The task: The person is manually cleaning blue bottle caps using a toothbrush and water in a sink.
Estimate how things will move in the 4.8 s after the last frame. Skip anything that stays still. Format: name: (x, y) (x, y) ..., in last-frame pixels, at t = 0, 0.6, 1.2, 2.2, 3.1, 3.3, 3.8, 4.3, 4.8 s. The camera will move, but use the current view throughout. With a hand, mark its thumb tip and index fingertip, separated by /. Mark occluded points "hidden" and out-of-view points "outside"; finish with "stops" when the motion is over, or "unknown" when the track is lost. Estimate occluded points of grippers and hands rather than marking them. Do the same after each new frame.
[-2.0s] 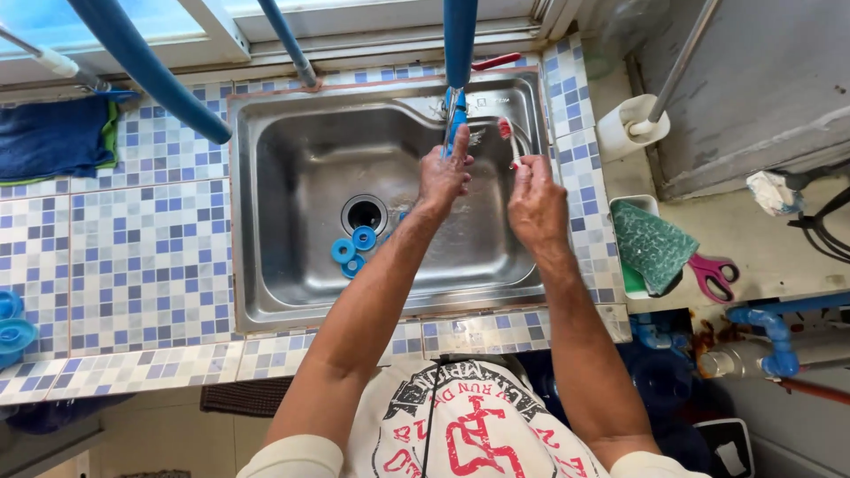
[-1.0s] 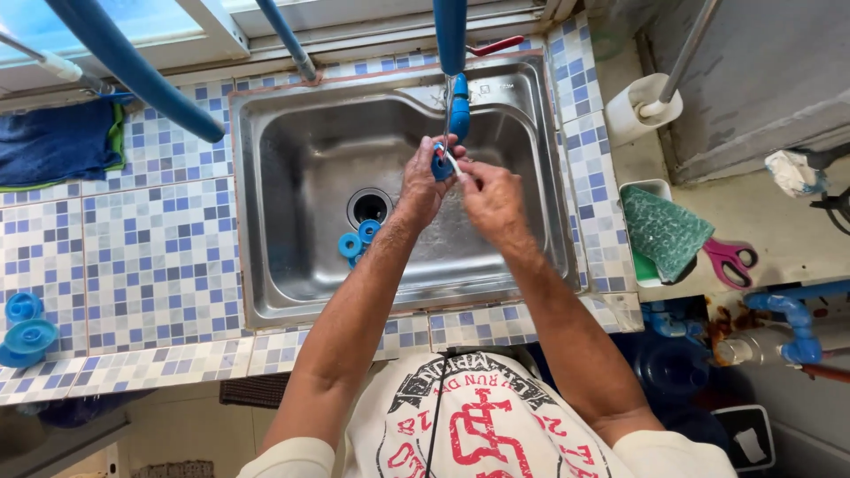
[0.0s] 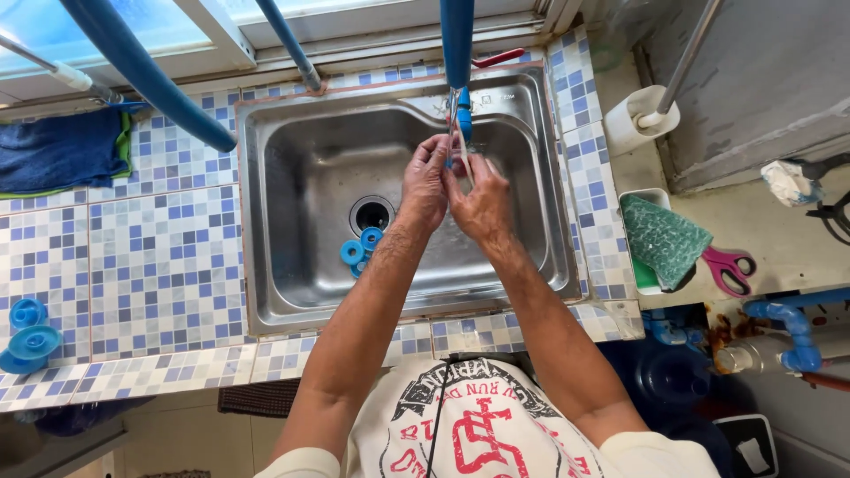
red and white toothbrush: (465, 157) (457, 134) (412, 200) (393, 240) (417, 64) (408, 63) (528, 133) (451, 172) (456, 171)
blue bottle cap: (448, 161) (438, 135) (265, 234) (64, 337) stops
blue bottle cap: (408, 247) (408, 247) (408, 247) (402, 251) hidden hidden (481, 135) (430, 169) (440, 163)
left hand: (443, 141)/(445, 137) (427, 122)/(448, 117) (269, 218)/(261, 212) (332, 219)/(328, 209) (458, 109)/(465, 118) (507, 105)/(502, 115) (503, 107)/(501, 139) (412, 138)/(443, 146) (423, 135)/(451, 140)
right hand: (450, 168)/(458, 166) (435, 128)/(439, 149) (415, 223)/(417, 199) (400, 263)/(398, 235) (406, 68)/(397, 91) (415, 83)/(409, 104) (525, 152)/(526, 156) (465, 188)/(451, 171) (462, 180)/(451, 160)

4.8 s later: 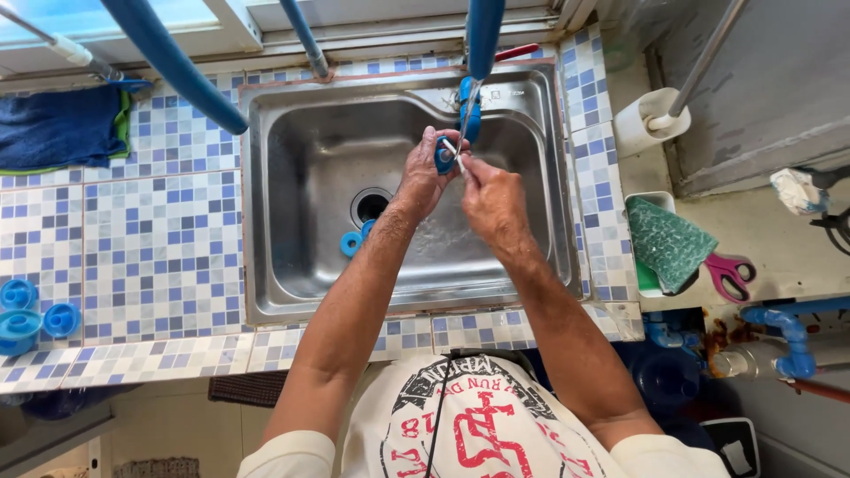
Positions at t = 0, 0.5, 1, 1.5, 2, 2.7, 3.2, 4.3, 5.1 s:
red and white toothbrush: (461, 163) (453, 172) (469, 143) (469, 135) (481, 130) (383, 204) (379, 206) (450, 178) (449, 172)
blue bottle cap: (445, 155) (413, 153) (451, 148) (461, 148) (466, 143) (231, 210) (56, 330) stops
blue bottle cap: (369, 230) (369, 230) (369, 230) (369, 230) (369, 230) (369, 230) (382, 216) (427, 177) (431, 159)
left hand: (427, 126)/(455, 132) (391, 122)/(423, 129) (433, 113)/(467, 124) (442, 117)/(467, 120) (454, 121)/(473, 109) (236, 211)/(236, 188) (147, 247)/(109, 239) (408, 151)/(440, 158) (411, 136)/(441, 139)
right hand: (466, 173)/(456, 153) (463, 197)/(450, 174) (429, 142)/(445, 145) (449, 156)/(466, 146) (461, 141)/(472, 148) (391, 221)/(387, 203) (386, 230)/(387, 204) (461, 196)/(447, 175) (452, 177)/(446, 160)

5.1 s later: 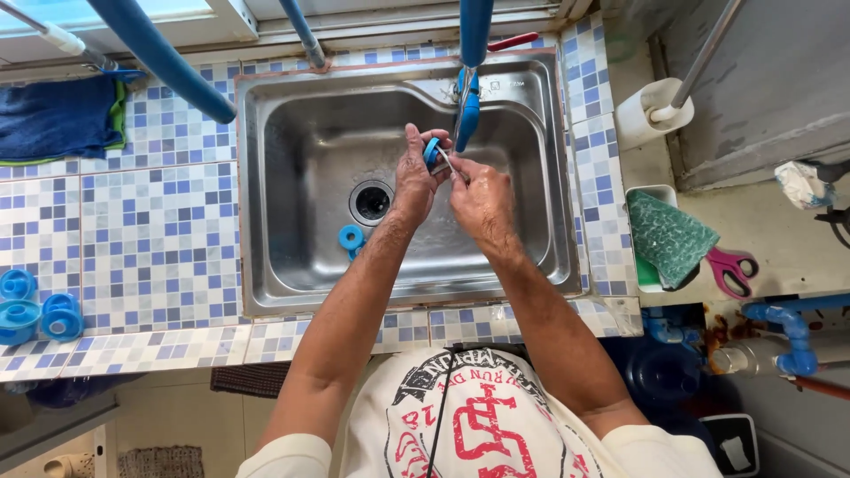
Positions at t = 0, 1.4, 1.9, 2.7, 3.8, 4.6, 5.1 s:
red and white toothbrush: (452, 167) (475, 113) (484, 93) (398, 103) (471, 147) (537, 146) (463, 144)
blue bottle cap: (433, 154) (466, 123) (452, 122) (113, 248) (26, 321) stops
blue bottle cap: (351, 236) (351, 236) (351, 236) (351, 236) (383, 171) (475, 133) (443, 144)
left hand: (414, 131)/(444, 134) (453, 107)/(460, 105) (461, 116)/(461, 97) (125, 242)/(106, 225) (391, 158)/(385, 147) (484, 104)/(502, 119) (430, 107)/(463, 120)
right hand: (455, 172)/(449, 155) (467, 128)/(464, 131) (464, 94)/(451, 139) (414, 112)/(424, 123) (482, 147)/(477, 157) (541, 163)/(542, 151) (487, 167)/(468, 150)

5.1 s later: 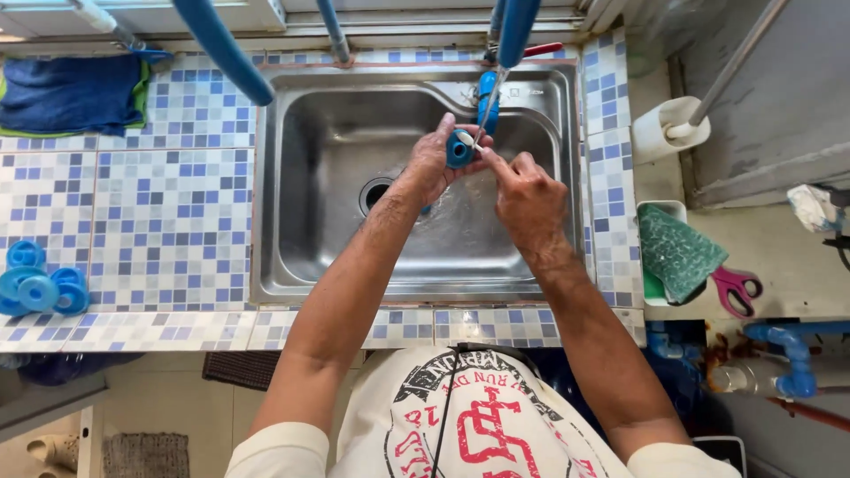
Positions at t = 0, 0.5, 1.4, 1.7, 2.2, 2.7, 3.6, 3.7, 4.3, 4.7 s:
red and white toothbrush: (481, 150) (475, 144) (466, 161) (459, 172) (496, 108) (484, 102) (462, 93) (453, 103) (481, 146) (498, 166)
blue bottle cap: (460, 149) (466, 145) (440, 145) (453, 145) (500, 119) (478, 131) (125, 239) (120, 242) (89, 264) (89, 264)
blue bottle cap: (365, 250) (365, 250) (365, 250) (365, 250) (365, 250) (365, 250) (365, 250) (365, 250) (380, 250) (393, 198)
left hand: (450, 112)/(481, 127) (453, 115)/(475, 123) (417, 118)/(446, 122) (435, 115)/(459, 124) (483, 108)/(488, 99) (475, 106)/(478, 102) (148, 226)/(130, 215) (149, 225)/(103, 217) (382, 247)/(375, 235) (411, 203)/(401, 185)
right hand: (503, 174)/(485, 156) (481, 165)/(470, 148) (476, 193)/(459, 162) (465, 202)/(458, 175) (495, 112)/(492, 128) (481, 108)/(472, 143) (458, 91)/(451, 107) (446, 91)/(442, 108) (476, 162)/(478, 174) (493, 179)/(492, 193)

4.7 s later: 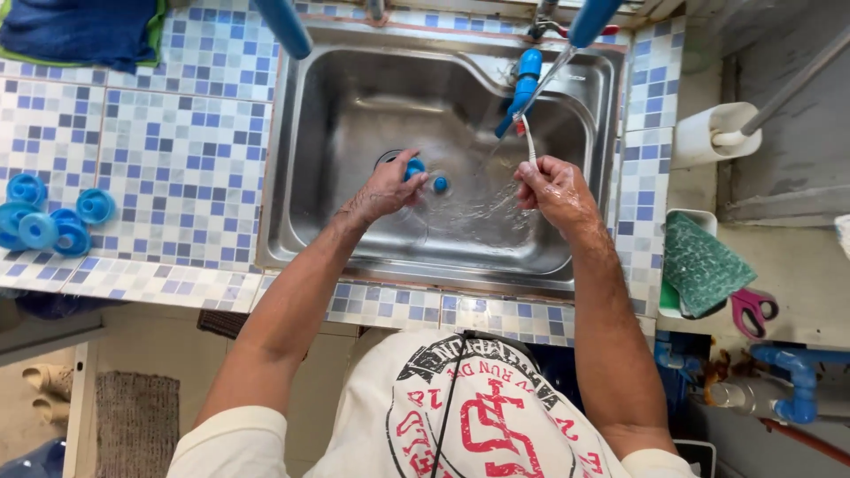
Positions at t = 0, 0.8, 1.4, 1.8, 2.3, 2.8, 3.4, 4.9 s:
red and white toothbrush: (530, 149) (576, 138) (503, 151) (517, 139) (495, 164) (516, 147) (544, 114) (603, 203)
blue bottle cap: (414, 170) (526, 110) (493, 117) (502, 130) (490, 133) (487, 140) (497, 125) (381, 174)
left hand: (432, 178)/(423, 158) (529, 73)/(552, 102) (480, 82)/(509, 92) (492, 95)/(517, 104) (483, 99)/(505, 110) (481, 101)/(507, 114) (505, 84)/(499, 96) (391, 183)/(392, 173)
right hand: (523, 163)/(520, 177) (578, 155)/(581, 133) (509, 169)/(498, 142) (517, 150)/(510, 128) (499, 189)/(491, 158) (517, 169)/(507, 139) (508, 128)/(527, 121) (599, 231)/(599, 230)

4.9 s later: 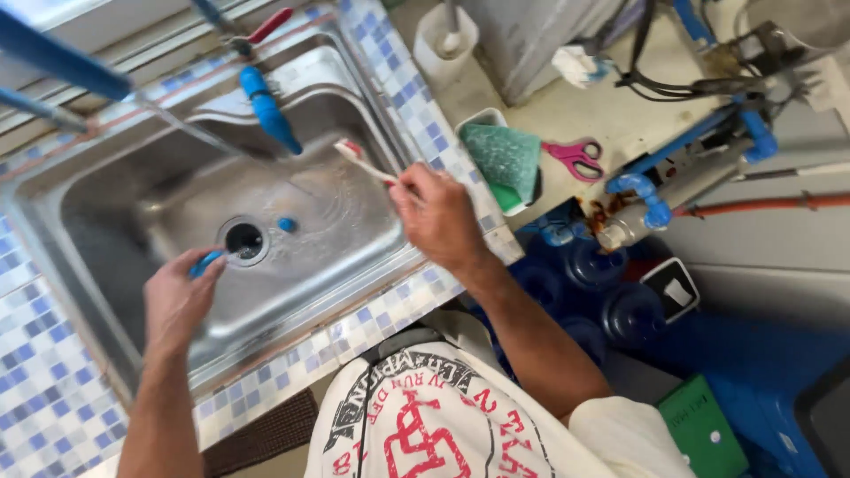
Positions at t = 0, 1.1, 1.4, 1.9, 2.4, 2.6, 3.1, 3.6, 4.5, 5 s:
red and white toothbrush: (376, 171) (552, 100) (552, 100) (552, 100) (552, 100) (552, 100) (552, 100) hidden hidden hidden
blue bottle cap: (207, 263) (181, 306) (184, 307) (188, 312) (196, 306) (191, 307) (189, 322) (190, 321) outside outside
pink-handled scissors: (570, 155) (590, 162) (583, 141) stops
green scouring pad: (503, 157) (503, 157) (503, 157) (503, 132) (485, 155) (485, 155) (485, 155) (485, 155) hidden hidden
left hand: (225, 263)/(222, 252) (187, 296)/(184, 290) (188, 298)/(186, 293) (193, 303)/(190, 296) (202, 298)/(199, 291) (196, 300)/(193, 292) (195, 314)/(191, 307) (202, 313)/(195, 299) outside outside
right hand: (399, 192)/(401, 191) (574, 163)/(590, 171) (548, 129)/(558, 145) (522, 158)/(525, 148) (519, 167)/(515, 167) (493, 184)/(505, 174) (500, 189)/(504, 177) (502, 156)/(509, 147) (262, 87)/(264, 103) (310, 45)/(303, 33)

